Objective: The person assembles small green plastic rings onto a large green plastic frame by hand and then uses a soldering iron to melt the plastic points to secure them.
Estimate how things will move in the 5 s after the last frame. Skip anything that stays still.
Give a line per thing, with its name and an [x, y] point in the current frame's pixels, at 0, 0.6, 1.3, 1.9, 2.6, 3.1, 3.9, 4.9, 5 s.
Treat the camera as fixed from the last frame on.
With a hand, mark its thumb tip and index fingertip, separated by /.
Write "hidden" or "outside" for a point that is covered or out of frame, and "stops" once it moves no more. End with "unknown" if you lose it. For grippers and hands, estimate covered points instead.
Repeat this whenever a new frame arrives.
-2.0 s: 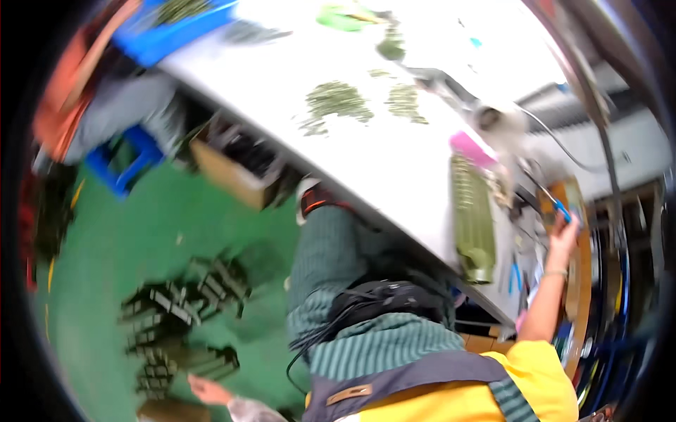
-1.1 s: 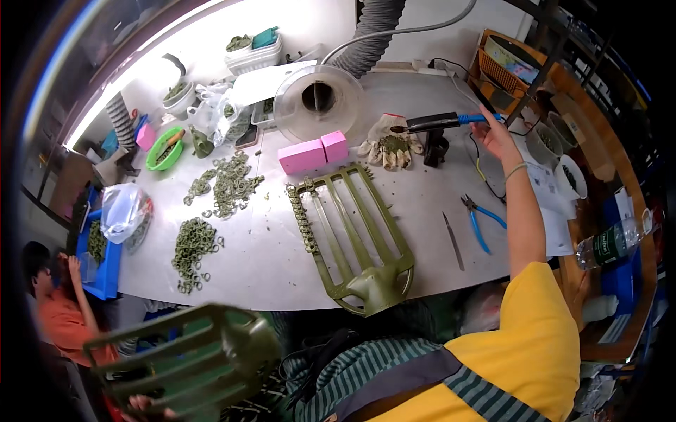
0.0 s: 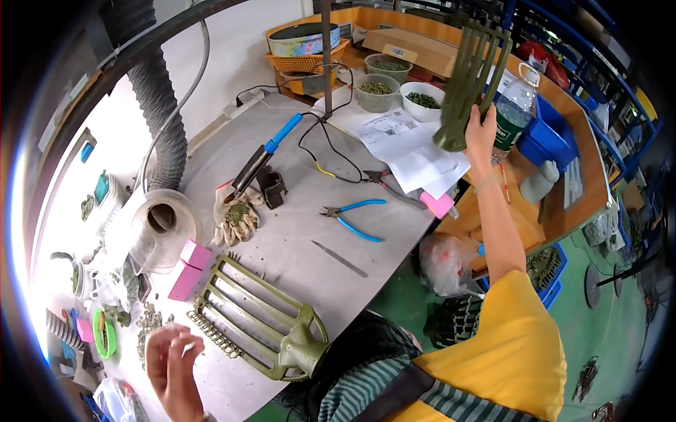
soldering iron with blue handle: [268, 149] [268, 149] [268, 149] [268, 149] [272, 143] [279, 206] [252, 271] [259, 274] [261, 274]
small green plastic ring: hidden hidden hidden hidden hidden [182, 342] [208, 304] hidden hidden
left hand: [166, 347]/[168, 328] [256, 406]/[264, 405] [263, 387]/[270, 381] [266, 371]/[270, 366] [179, 349]/[174, 347] [187, 345]/[180, 339] [208, 306]/[204, 299] [179, 348]/[173, 337] [183, 351]/[178, 341]
right hand: [472, 105]/[474, 97] [476, 104]/[486, 97] [478, 105]/[490, 102] [328, 126]/[326, 136] [303, 110]/[300, 115] [318, 168]/[312, 176] [270, 237]/[267, 248] [285, 231]/[283, 241] [287, 231]/[285, 240]

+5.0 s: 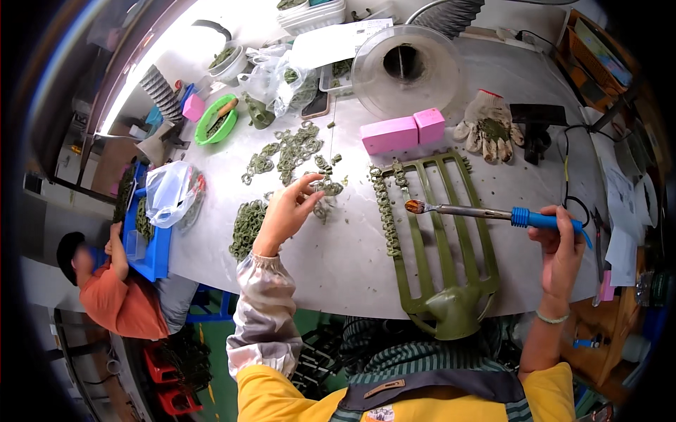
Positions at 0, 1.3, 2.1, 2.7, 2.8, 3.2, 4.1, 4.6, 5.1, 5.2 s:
soldering iron with blue handle: [505, 215] [492, 208] [502, 221] [502, 216] [501, 215] [492, 212] [507, 225] [498, 220] [508, 231] [509, 233]
small green plastic ring: hidden hidden [337, 190] [398, 195] [403, 191] [405, 199] hidden hidden hidden hidden
left hand: [317, 198]/[320, 184] [399, 190]/[400, 182] [343, 210]/[340, 199] [395, 200]/[395, 189] [399, 198]/[400, 187] [403, 198]/[406, 188] [329, 205]/[329, 193] [408, 208]/[412, 197] [367, 188]/[365, 181] [323, 198]/[318, 192]
right hand: [562, 210]/[547, 211] [547, 201]/[531, 203] [561, 212]/[545, 213] [557, 208]/[541, 210] [555, 207]/[538, 209] [547, 204]/[531, 206] [565, 217]/[550, 217] [552, 211]/[536, 212] [566, 220]/[550, 220] [566, 223]/[551, 222]

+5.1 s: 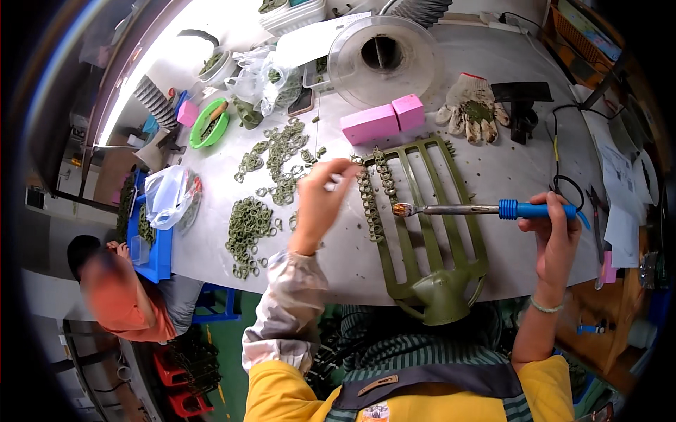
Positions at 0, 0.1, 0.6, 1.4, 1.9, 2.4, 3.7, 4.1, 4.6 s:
soldering iron with blue handle: [492, 210] [493, 212] [493, 213] [480, 204] [496, 218] [500, 221] [502, 227] [501, 226] [495, 222]
small green plastic ring: [315, 240] [315, 240] [315, 240] [315, 240] [315, 240] [315, 240] [315, 240] [315, 232] [396, 223]
left hand: [350, 177]/[348, 170] [310, 189]/[305, 184] [305, 202]/[294, 197] [392, 199]/[395, 192] [330, 196]/[332, 184] [312, 212]/[314, 204] [313, 245]/[316, 226] [310, 238]/[315, 228] [392, 220]/[395, 214]
right hand: [553, 196]/[538, 197] [553, 199]/[538, 199] [556, 200]/[540, 202] [538, 192]/[523, 195] [558, 203]/[543, 206] [562, 207]/[545, 210] [564, 209]/[549, 215] [565, 211]/[550, 214] [555, 206]/[539, 210]

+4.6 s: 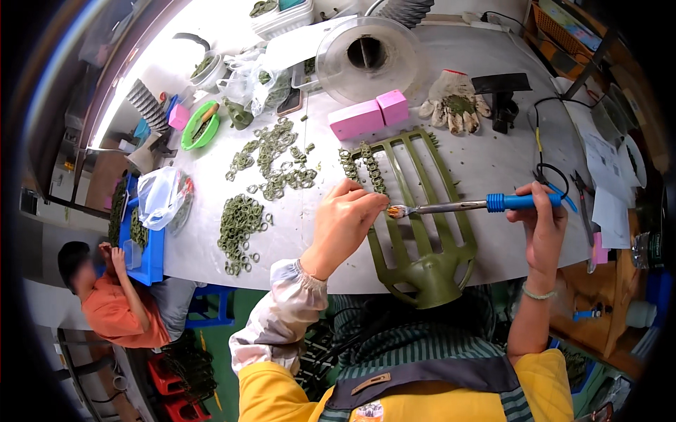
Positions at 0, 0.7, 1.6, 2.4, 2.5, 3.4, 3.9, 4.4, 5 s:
soldering iron with blue handle: [481, 204] [488, 213] [491, 215] [498, 215] [499, 213] [508, 215] [507, 216] [498, 215] [478, 209]
small green plastic ring: hidden hidden hidden hidden hidden hidden hidden [329, 196] [388, 214]
left hand: [380, 207]/[383, 201] [310, 182]/[317, 165] [319, 201]/[322, 193] [292, 207]/[285, 198] [256, 221]/[249, 217] [222, 249]/[202, 241] [330, 203]/[319, 196] [334, 201]/[328, 190] [389, 216]/[390, 206]
right hand: [537, 185]/[523, 191] [548, 188]/[532, 194] [555, 192]/[539, 199] [564, 194]/[549, 199] [566, 194]/[551, 199] [574, 197]/[560, 202] [574, 198]/[558, 204] [561, 195]/[547, 203] [536, 190]/[522, 195]

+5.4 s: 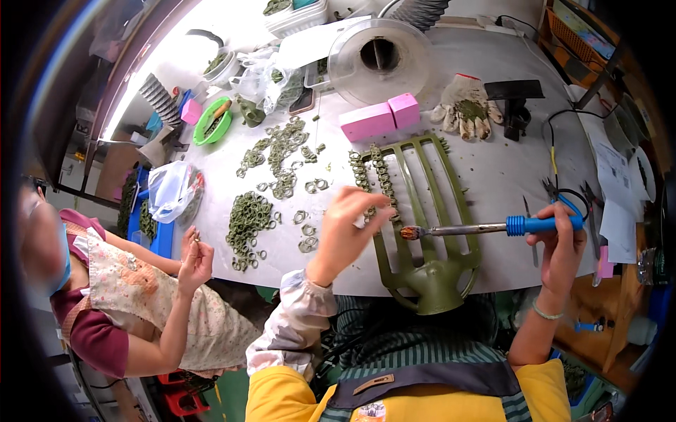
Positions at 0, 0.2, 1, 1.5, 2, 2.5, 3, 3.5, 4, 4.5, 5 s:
soldering iron with blue handle: [499, 227] [498, 232] [493, 225] [497, 229] [515, 226] [522, 223] [522, 219] [523, 214] [521, 205] [510, 194] [477, 154]
small green plastic ring: hidden hidden hidden hidden hidden hidden hidden hidden hidden [307, 194] [393, 146]
left hand: [379, 208]/[376, 199] [323, 198]/[313, 200] [387, 230]/[389, 220] [394, 228]/[394, 220] [371, 228]/[379, 216] [372, 214]/[380, 198] [368, 192]/[373, 175] [310, 176]/[310, 163] [301, 212]/[304, 204] [313, 199]/[307, 189] [391, 146]/[393, 139]
right hand: [560, 208]/[545, 213] [560, 211]/[544, 217] [554, 205]/[539, 211] [557, 207]/[542, 215] [580, 211]/[565, 217] [585, 212]/[569, 216] [585, 210]/[569, 214] [586, 205]/[569, 209] [584, 196]/[567, 201] [570, 183]/[554, 189] [528, 143]/[513, 148]

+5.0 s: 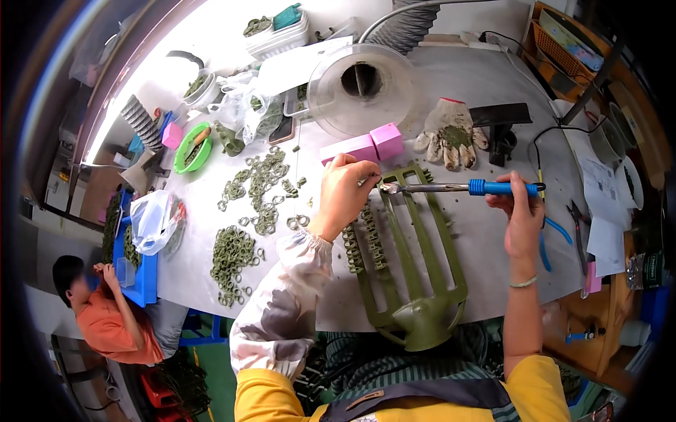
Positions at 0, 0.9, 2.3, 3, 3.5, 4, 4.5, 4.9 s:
soldering iron with blue handle: [465, 188] [482, 205] [463, 189] [480, 205] [477, 201] [461, 196] [480, 212] [486, 212]
left hand: [376, 180]/[377, 172] [293, 217]/[294, 207] [379, 186]/[381, 178] [300, 212]/[287, 218] [354, 201]/[353, 191] [383, 195]/[384, 185] [279, 195]/[282, 183] [278, 203]/[280, 192]
right hand: [517, 175]/[501, 180] [542, 191]/[527, 197] [514, 176]/[498, 181] [539, 190]/[522, 197] [534, 189]/[519, 194] [513, 182]/[498, 189] [540, 194]/[526, 203] [545, 197]/[529, 204]

